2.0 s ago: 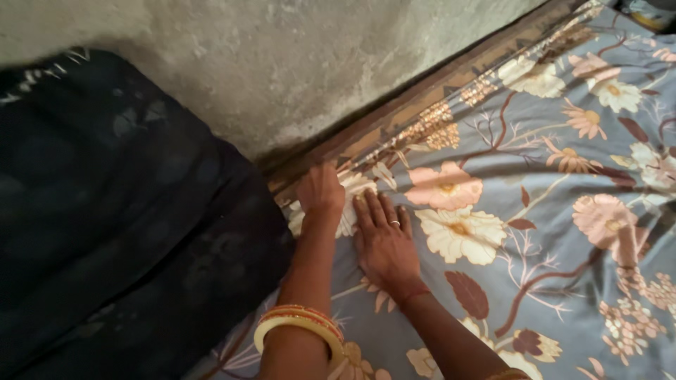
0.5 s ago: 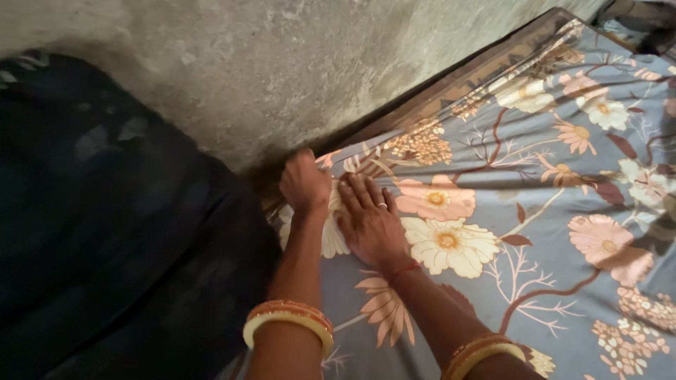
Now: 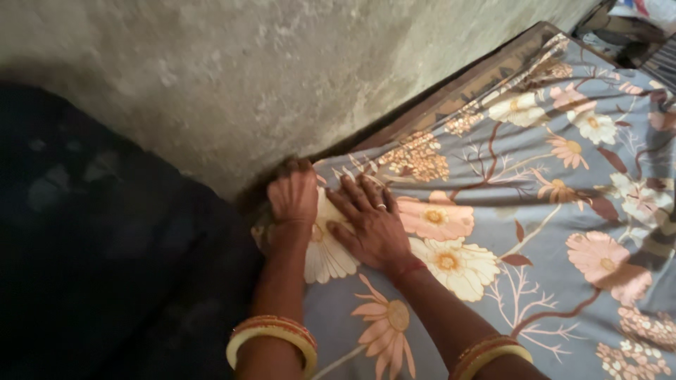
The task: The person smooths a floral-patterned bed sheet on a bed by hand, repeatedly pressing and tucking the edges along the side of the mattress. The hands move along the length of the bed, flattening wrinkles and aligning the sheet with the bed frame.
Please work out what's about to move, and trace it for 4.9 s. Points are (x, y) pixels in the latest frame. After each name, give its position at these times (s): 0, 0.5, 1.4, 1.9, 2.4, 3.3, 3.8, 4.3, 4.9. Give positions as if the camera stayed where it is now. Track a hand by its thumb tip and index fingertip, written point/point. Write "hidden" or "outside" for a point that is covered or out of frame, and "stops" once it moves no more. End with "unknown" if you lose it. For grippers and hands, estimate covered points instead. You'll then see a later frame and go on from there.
grey floral bed sheet: (512, 264) (508, 272) (505, 273) (507, 300) (518, 325) (528, 318) (537, 320) (535, 324) (532, 314)
left hand: (310, 174)/(304, 168) (353, 279)/(346, 243) (353, 244)/(340, 206) (372, 279)/(351, 232) (381, 275)/(363, 229) (379, 314)/(361, 268) (374, 315)/(363, 267) (432, 344)/(434, 298) (441, 340)/(425, 282)
right hand: (332, 227)/(332, 192) (340, 221)/(333, 192) (342, 220)/(332, 188) (348, 206)/(339, 186) (402, 341)/(395, 296) (410, 318)/(408, 277) (449, 341)/(441, 296) (438, 366)/(432, 319) (444, 322)/(440, 281)

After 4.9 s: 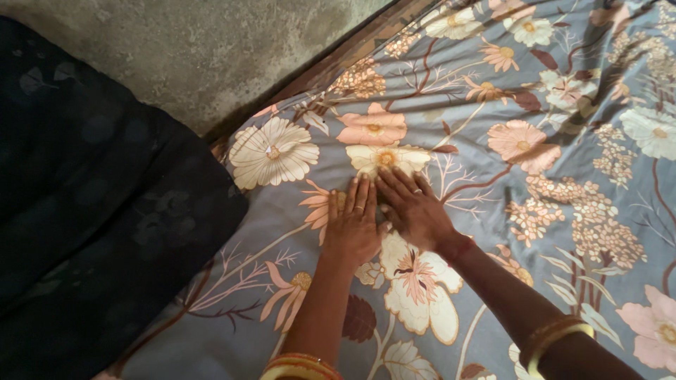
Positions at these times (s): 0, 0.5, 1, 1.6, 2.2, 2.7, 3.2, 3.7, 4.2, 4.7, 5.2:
grey floral bed sheet: (454, 190) (451, 192) (450, 197) (454, 198) (448, 214) (445, 216) (448, 200) stops
left hand: (388, 225)/(370, 183) (389, 226)/(371, 183) (388, 227)/(371, 183) (385, 223)/(372, 183) (373, 236)/(368, 199) (377, 250)/(381, 214) (370, 207)/(350, 173) (390, 224)/(396, 199) (442, 234)/(435, 214) (401, 201)/(384, 177) (399, 236)/(388, 211)
right hand: (389, 211)/(382, 180) (408, 175)/(412, 147) (418, 183)/(424, 155) (426, 182)/(434, 154) (435, 208)/(437, 178) (385, 268)/(374, 237) (443, 182)/(448, 159) (430, 205)/(429, 176) (393, 254)/(391, 219) (410, 214)/(411, 193) (431, 204)/(429, 173)

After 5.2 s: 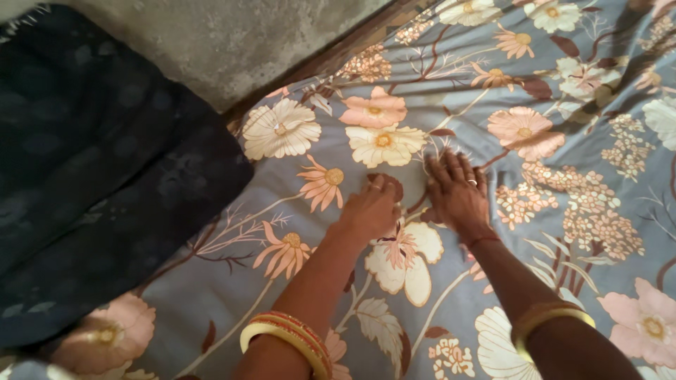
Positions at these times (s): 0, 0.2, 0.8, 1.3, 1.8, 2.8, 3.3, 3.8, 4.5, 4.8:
grey floral bed sheet: (449, 182) (447, 177) (453, 179) (452, 175) (450, 178) (458, 177) (478, 177) (476, 201) (459, 184) (456, 177)
left hand: (394, 212)/(388, 189) (403, 220)/(396, 195) (390, 230)/(389, 215) (392, 209)/(389, 162) (402, 197)/(395, 162) (398, 166)/(399, 132) (400, 163)/(402, 132) (399, 164)/(400, 132) (385, 166)/(397, 133) (381, 165)/(391, 132)
right hand: (429, 185)/(430, 155) (402, 184)/(402, 159) (432, 160)/(448, 137) (374, 218)/(363, 193) (403, 140)/(401, 116) (407, 174)/(405, 143) (410, 162)/(414, 136) (489, 168)/(493, 149) (398, 163)/(396, 137) (398, 163)/(397, 137)

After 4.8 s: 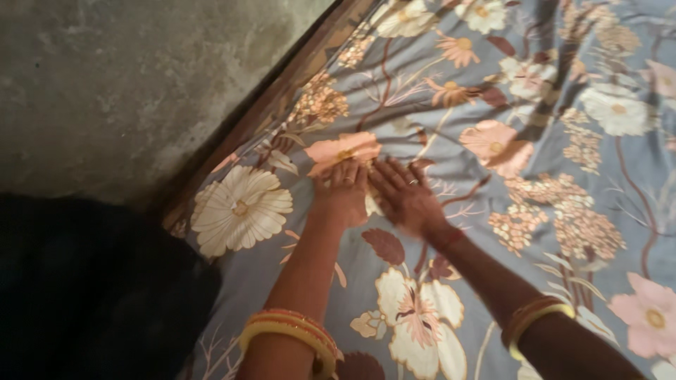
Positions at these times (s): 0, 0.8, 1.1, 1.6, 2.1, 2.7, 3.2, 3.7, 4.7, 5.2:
grey floral bed sheet: (444, 203) (443, 203) (441, 207) (440, 204) (445, 205) (439, 201) (441, 196) (431, 186) (435, 199) (436, 205)
left hand: (360, 203)/(361, 163) (364, 200)/(358, 162) (359, 189)/(358, 156) (339, 192)/(336, 164) (300, 152)/(292, 145) (299, 141)/(277, 123) (289, 131)/(268, 114) (254, 126)/(250, 126) (302, 171)/(290, 141) (303, 169)/(289, 142)
right hand: (380, 200)/(371, 171) (387, 199)/(371, 175) (383, 141)/(385, 120) (358, 193)/(344, 164) (330, 180)/(318, 156) (313, 145)/(314, 116) (320, 110)/(297, 87) (296, 81)/(299, 79) (322, 164)/(305, 142) (322, 139)/(316, 115)

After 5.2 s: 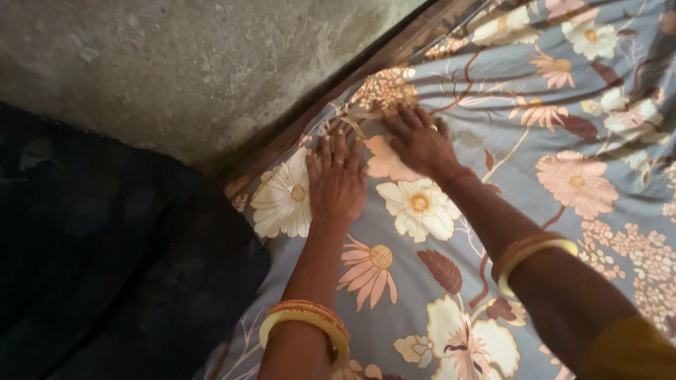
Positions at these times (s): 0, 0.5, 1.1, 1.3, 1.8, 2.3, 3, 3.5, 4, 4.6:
grey floral bed sheet: (502, 237) (501, 233) (501, 237) (501, 237) (500, 232) (500, 233) (503, 231) (501, 226) (499, 225) (507, 221)
left hand: (365, 169)/(357, 139) (362, 173)/(357, 139) (382, 190)/(381, 156) (382, 190)/(385, 157) (396, 186)/(386, 149) (392, 178)/(384, 145) (440, 212)/(431, 151) (431, 217)/(433, 143) (404, 212)/(420, 146) (419, 201)/(432, 143)
right hand: (390, 141)/(388, 115) (394, 220)/(375, 193) (427, 206)/(410, 185) (453, 151)/(448, 124) (438, 213)/(420, 183) (435, 195)/(425, 170) (474, 153)/(483, 125) (450, 146)/(447, 120) (431, 144)/(433, 115) (435, 147)/(438, 118)

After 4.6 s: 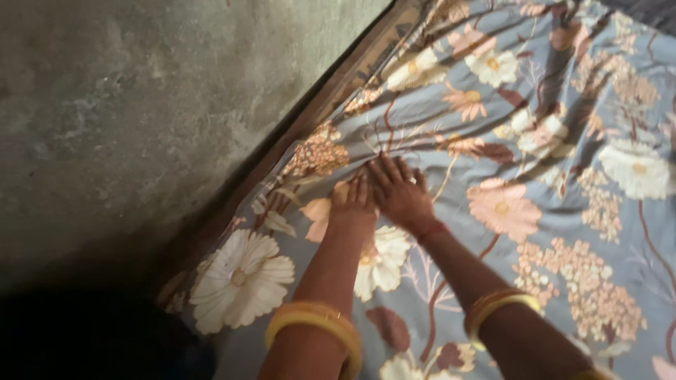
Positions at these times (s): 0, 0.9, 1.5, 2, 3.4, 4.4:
grey floral bed sheet: (454, 248) (459, 260) (462, 254) (456, 237) (458, 245) (459, 219)
left hand: (371, 241)/(373, 183) (389, 199)/(385, 171) (391, 199)/(387, 174) (374, 205)/(376, 166) (334, 141)/(329, 137) (358, 154)/(357, 146)
right hand: (375, 189)/(372, 161) (389, 215)/(383, 179) (389, 225)/(389, 192) (376, 210)/(377, 178) (347, 197)/(339, 174) (358, 222)/(350, 189)

